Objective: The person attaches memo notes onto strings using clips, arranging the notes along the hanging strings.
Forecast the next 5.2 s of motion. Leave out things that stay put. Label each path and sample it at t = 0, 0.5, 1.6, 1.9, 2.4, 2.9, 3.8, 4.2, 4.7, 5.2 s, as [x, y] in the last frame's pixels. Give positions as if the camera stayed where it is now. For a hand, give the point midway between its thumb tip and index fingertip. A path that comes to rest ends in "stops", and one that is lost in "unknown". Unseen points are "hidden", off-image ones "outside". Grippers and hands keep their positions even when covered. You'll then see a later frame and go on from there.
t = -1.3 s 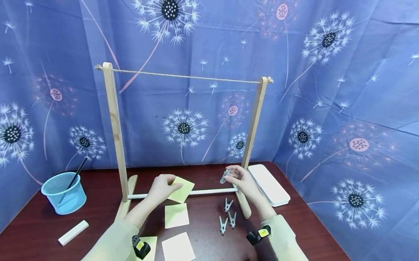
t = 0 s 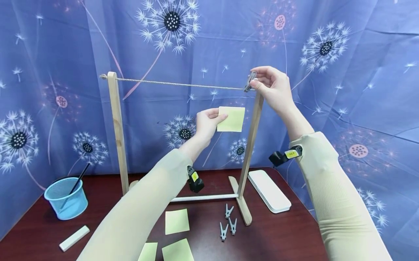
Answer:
yellow memo note: [231, 119] [238, 109] [240, 107] [240, 106] stops
gray clothespin: [250, 81] [250, 76] [245, 86] stops
left hand: [228, 112] [234, 101] [235, 98] [235, 98] [237, 97] [236, 97] [210, 127] [198, 159] [190, 188] [186, 205]
right hand: [253, 77] [253, 70] [247, 77] [245, 80] [245, 79] [245, 78] [261, 90] [247, 137] [236, 170] [230, 190]

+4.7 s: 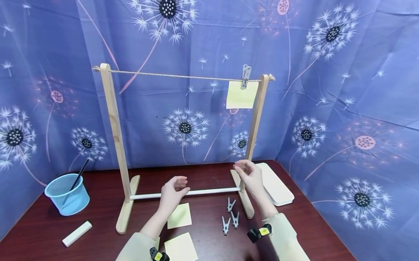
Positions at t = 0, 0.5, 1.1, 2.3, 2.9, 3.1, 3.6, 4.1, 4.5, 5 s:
gray clothespin: [230, 205] [230, 205] [230, 205] [230, 205] [228, 206] [225, 206] [224, 206] [223, 204] [224, 196] [224, 195]
left hand: [190, 183] [186, 200] [185, 209] [184, 212] [183, 212] [183, 210] [181, 208] [181, 208] [179, 204] [180, 203]
right hand: [238, 165] [231, 184] [233, 194] [233, 198] [230, 201] [229, 202] [230, 203] [230, 201] [230, 196] [230, 195]

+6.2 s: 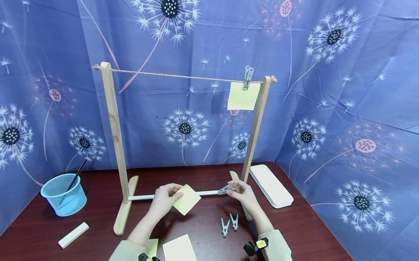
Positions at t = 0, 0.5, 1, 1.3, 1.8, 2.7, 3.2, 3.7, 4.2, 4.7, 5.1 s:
yellow memo note: [186, 199] [189, 189] [193, 165] [197, 146] [200, 121] [209, 100] [210, 97] stops
gray clothespin: [225, 190] [227, 179] [227, 155] [226, 135] [222, 96] [222, 60] [221, 62] [222, 68] [219, 73] [217, 78] [217, 78]
left hand: [185, 191] [187, 181] [190, 157] [193, 139] [195, 115] [203, 93] [205, 91] stops
right hand: [230, 188] [232, 176] [230, 152] [229, 133] [227, 92] [225, 51] [224, 54] [224, 58] [220, 63] [218, 69] [217, 69]

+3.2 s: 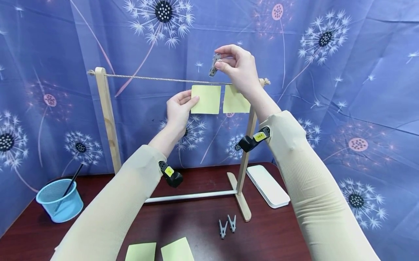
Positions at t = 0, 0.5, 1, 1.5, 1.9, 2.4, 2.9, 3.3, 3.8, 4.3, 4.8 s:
gray clothespin: [215, 65] [216, 71] [213, 76] [212, 81] stops
left hand: [200, 94] [200, 94] [202, 93] [203, 92] [203, 93] [202, 95] [195, 106] [186, 129] [174, 163] [168, 200] [152, 235]
right hand: [218, 57] [217, 61] [214, 66] [212, 71] [211, 72] [211, 67] [224, 67] [234, 99] [231, 142] [229, 174] [228, 191]

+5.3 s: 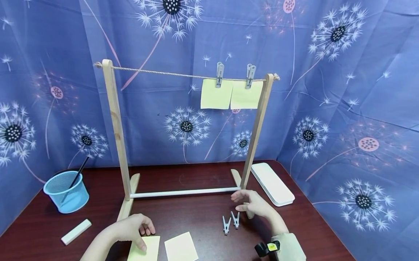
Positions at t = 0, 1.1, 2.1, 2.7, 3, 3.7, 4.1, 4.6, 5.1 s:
yellow memo note: [145, 249] [147, 245] [148, 239] stops
gray clothespin: [236, 220] [235, 219] [226, 204] [225, 208] [227, 207] [226, 208] [223, 205] [226, 194] [227, 193]
left hand: [150, 243] [150, 238] [152, 233] stops
right hand: [236, 202] [241, 214] [235, 203] [233, 207] [234, 205] [231, 205] [230, 202] [233, 194] [235, 195]

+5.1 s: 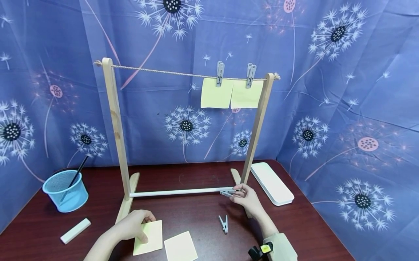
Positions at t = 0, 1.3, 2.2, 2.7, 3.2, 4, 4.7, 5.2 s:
yellow memo note: [149, 238] [148, 228] [165, 169] [169, 131] [174, 104] [184, 96] stops
gray clothespin: [227, 193] [228, 188] [218, 147] [205, 108] [194, 71] [190, 62] [187, 71] [186, 76]
left hand: [152, 234] [152, 221] [164, 166] [165, 128] [167, 101] [176, 93] stops
right hand: [235, 194] [232, 183] [221, 146] [209, 103] [197, 63] [191, 51] [187, 58] [184, 65]

